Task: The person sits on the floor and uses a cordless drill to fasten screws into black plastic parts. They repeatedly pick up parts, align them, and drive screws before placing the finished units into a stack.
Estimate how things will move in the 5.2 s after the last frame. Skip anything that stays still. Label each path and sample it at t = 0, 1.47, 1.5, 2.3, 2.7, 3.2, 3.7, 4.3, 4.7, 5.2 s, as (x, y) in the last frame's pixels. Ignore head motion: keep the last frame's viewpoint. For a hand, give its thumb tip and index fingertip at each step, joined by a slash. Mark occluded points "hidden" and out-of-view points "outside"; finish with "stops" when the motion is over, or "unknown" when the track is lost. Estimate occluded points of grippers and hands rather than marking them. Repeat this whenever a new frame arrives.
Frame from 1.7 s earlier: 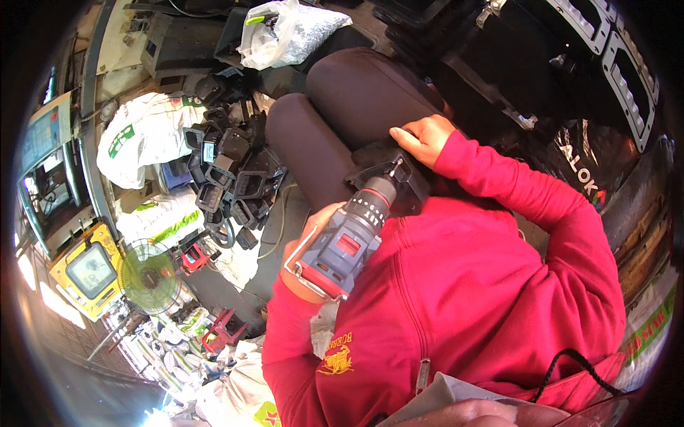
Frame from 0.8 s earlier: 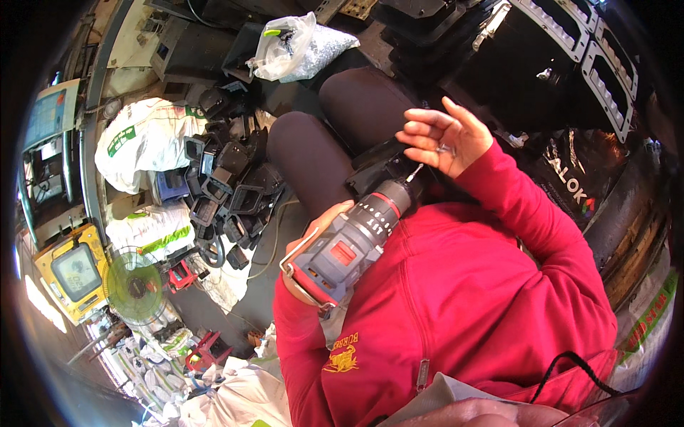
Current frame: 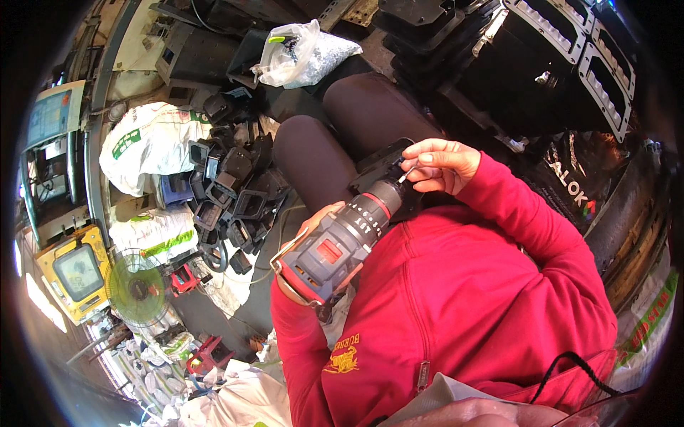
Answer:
gray and red cordless drill: (336, 246) (335, 247) (335, 247) (334, 237) (334, 245) (345, 235) (365, 232) (366, 223) stops
black plastic recessed handle: (385, 175) (389, 187) (389, 187) (389, 180) (387, 185) (387, 181) (390, 108) (374, 138) (339, 148) (311, 174)
small silver screw: (416, 165) (399, 181) (399, 181) (402, 172) (397, 182) (401, 173) hidden hidden hidden hidden
left hand: (361, 267)/(341, 206) (353, 269)/(339, 218) (352, 267)/(340, 216) (351, 257)/(342, 206) (355, 268)/(346, 216) (363, 262)/(348, 211) (361, 251)/(354, 209) (350, 161)/(354, 140) (306, 170)/(320, 155) (276, 188)/(295, 175)
right hand: (424, 154)/(406, 153) (405, 154)/(411, 166) (405, 153)/(411, 165) (405, 149)/(412, 162) (401, 157)/(417, 174) (402, 152)/(414, 165) (442, 127)/(442, 112) (400, 195)/(384, 166) (386, 142)/(372, 142) (349, 175)/(335, 182)

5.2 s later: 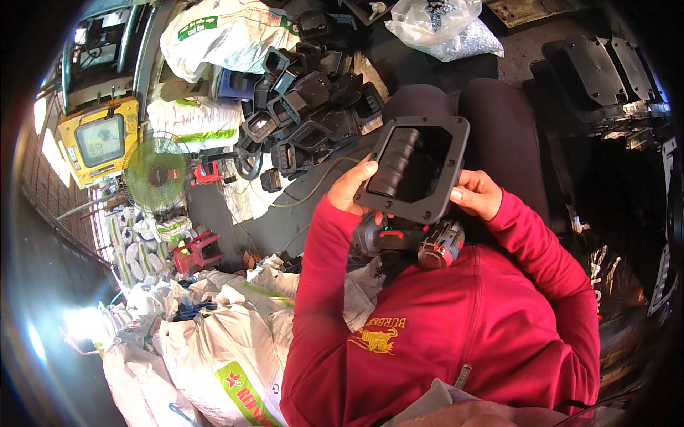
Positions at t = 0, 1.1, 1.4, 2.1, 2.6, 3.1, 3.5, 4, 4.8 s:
black plastic recessed handle: (413, 168) (398, 177) (322, 119) (265, 101) (255, 99) hidden hidden hidden hidden
left hand: (368, 161)/(391, 154) (360, 157)/(385, 154) (300, 137)/(318, 132) (255, 112)/(269, 107) (328, 102)/(322, 104) (339, 147)/(333, 135) (394, 163)/(394, 135) (396, 164)/(389, 136) (394, 144)/(383, 123)
right hand: (451, 195)/(430, 186) (449, 202)/(439, 203) (454, 187)/(439, 189) (470, 178)/(453, 179) (466, 178)/(447, 178) (566, 178)/(564, 157) unknown

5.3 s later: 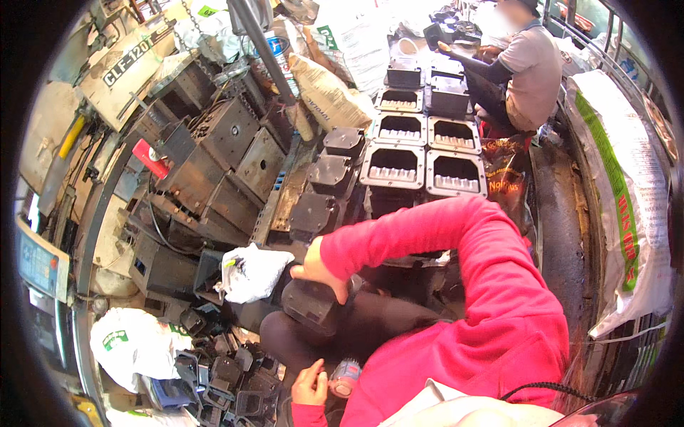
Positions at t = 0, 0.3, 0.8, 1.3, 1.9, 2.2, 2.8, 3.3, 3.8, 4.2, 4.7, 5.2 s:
gray and red cordless drill: (344, 377) (349, 382) (319, 412) (316, 408) (307, 404) (302, 410) (303, 412) (295, 406) (277, 401) (275, 398) (311, 404) (317, 388)
black plastic recessed handle: (316, 300) (314, 324) (320, 336) (315, 331) (315, 331) (315, 331) (315, 331) (315, 331) (315, 331) (315, 331) (341, 343) (343, 341)
small silver screw: hidden hidden hidden (337, 327) (334, 332) (329, 335) (340, 342) (317, 330) (297, 331) (295, 334) (333, 335) (324, 334)
left hand: (322, 377)/(316, 362) (348, 399)/(333, 374) outside/(308, 405) (343, 418)/(299, 384) (337, 413)/(289, 381) (332, 417)/(283, 385) (330, 423)/(291, 389) (324, 415)/(278, 384) (307, 404)/(266, 381) (316, 400)/(276, 375) (341, 416)/(295, 381) (339, 401)/(299, 363)
right hand: (349, 299)/(304, 270) (345, 329)/(294, 310) (312, 328)/(292, 317) (324, 276)/(301, 309) (326, 295)/(313, 315) (334, 328)/(325, 330) (340, 334)/(334, 338) (339, 287)/(340, 296) (339, 317)/(343, 310) (344, 304)/(340, 300) (346, 312)/(352, 314) (344, 310)/(360, 312)

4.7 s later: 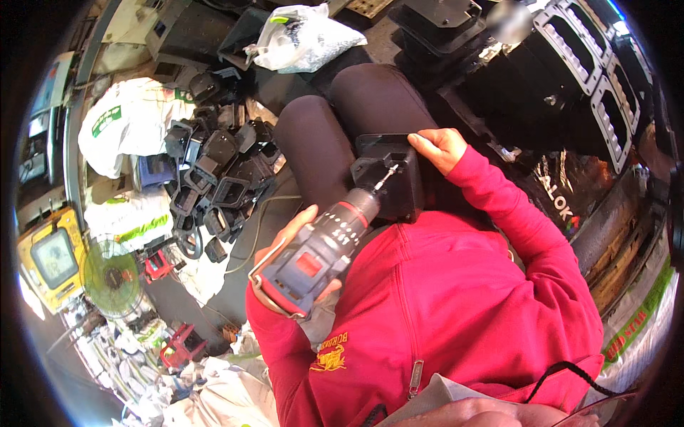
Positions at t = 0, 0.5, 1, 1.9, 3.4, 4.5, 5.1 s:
gray and red cordless drill: (314, 256) (336, 239) (349, 241) (377, 253) (350, 231) (340, 248) (323, 237)
small silver screw: (395, 168) (390, 161) (405, 160) (409, 166) hidden hidden hidden
small silver screw: hidden hidden hidden hidden (433, 140) (414, 147) (384, 161)
left hand: (342, 285)/(308, 211) (353, 267)/(329, 190) (357, 273)/(343, 187) (366, 267)/(365, 204) (365, 253)/(349, 186) (358, 267)/(334, 203) (337, 261)/(328, 204)
right hand: (412, 141)/(413, 146) (412, 136)/(424, 150) (419, 138)/(432, 153) (420, 144)/(434, 161) (452, 110)/(400, 88) (428, 139)/(411, 142) (399, 186)/(410, 123)

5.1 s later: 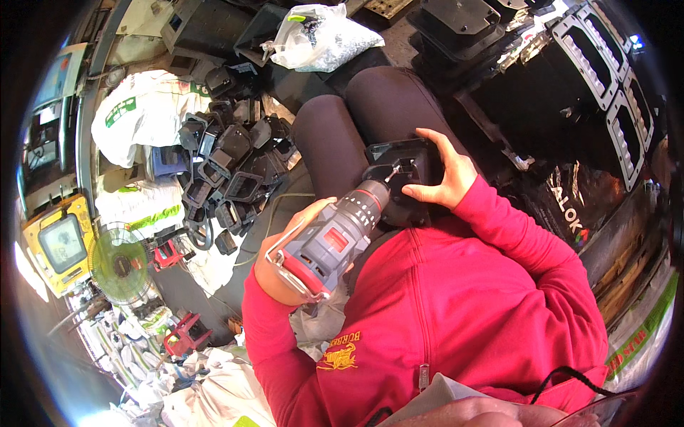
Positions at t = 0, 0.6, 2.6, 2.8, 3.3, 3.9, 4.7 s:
gray and red cordless drill: (332, 240) (344, 234) (284, 197) (286, 192) (289, 182) (293, 177) (258, 219)
left hand: (345, 265)/(339, 208) (352, 253)/(347, 197) (279, 210)/(303, 212) (282, 204)/(305, 208) (283, 199)/(306, 202) (286, 196)/(306, 197) (288, 236)/(287, 209)
right hand: (410, 192)/(425, 130) (413, 187)/(412, 149) (300, 30)/(294, 39) (304, 30)/(301, 35) (327, 6)/(302, 20) (305, 26)/(309, 29) (344, 95)/(335, 91)

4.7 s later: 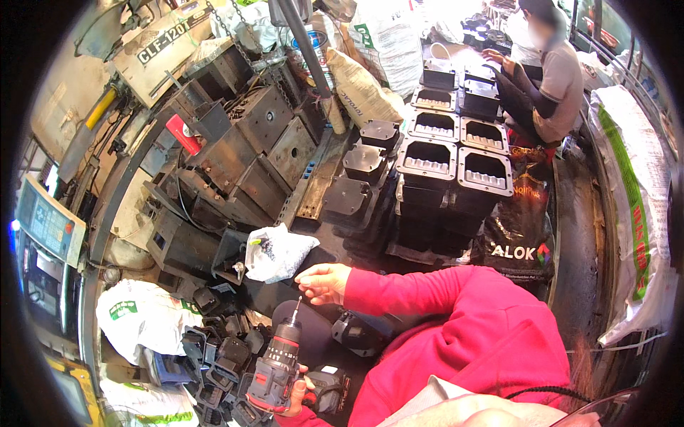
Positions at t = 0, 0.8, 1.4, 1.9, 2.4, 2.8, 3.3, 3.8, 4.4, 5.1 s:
gray and red cordless drill: (275, 374) (309, 375) (313, 370) (306, 389) (345, 393) (359, 379) (367, 372) (370, 368) (295, 373) (293, 360)
black plastic recessed handle: (361, 332) (361, 332) (361, 332) (361, 332) (359, 319) (360, 319) (360, 318) (356, 320) (361, 331) (361, 331)
small silver screw: (301, 297) (332, 293) (334, 295) (335, 306) (369, 331) (379, 324) hidden hidden hidden hidden
left hand: (299, 379)/(293, 365) (335, 371)/(299, 352) (345, 373)/(304, 349) (346, 393)/(299, 361) (370, 406)/(336, 372) (380, 393)/(351, 358) (385, 384)/(356, 348) (385, 373)/(361, 353) (319, 391)/(307, 363) (304, 381)/(312, 365)
right hand: (300, 284)/(295, 284) (332, 280)/(329, 289) (335, 281)/(330, 290) (373, 300)/(372, 268) (368, 318)/(363, 303) (370, 316)/(364, 302) (370, 320)/(364, 304) (364, 321)/(362, 307) (281, 277)/(282, 270) (265, 243)/(256, 252)

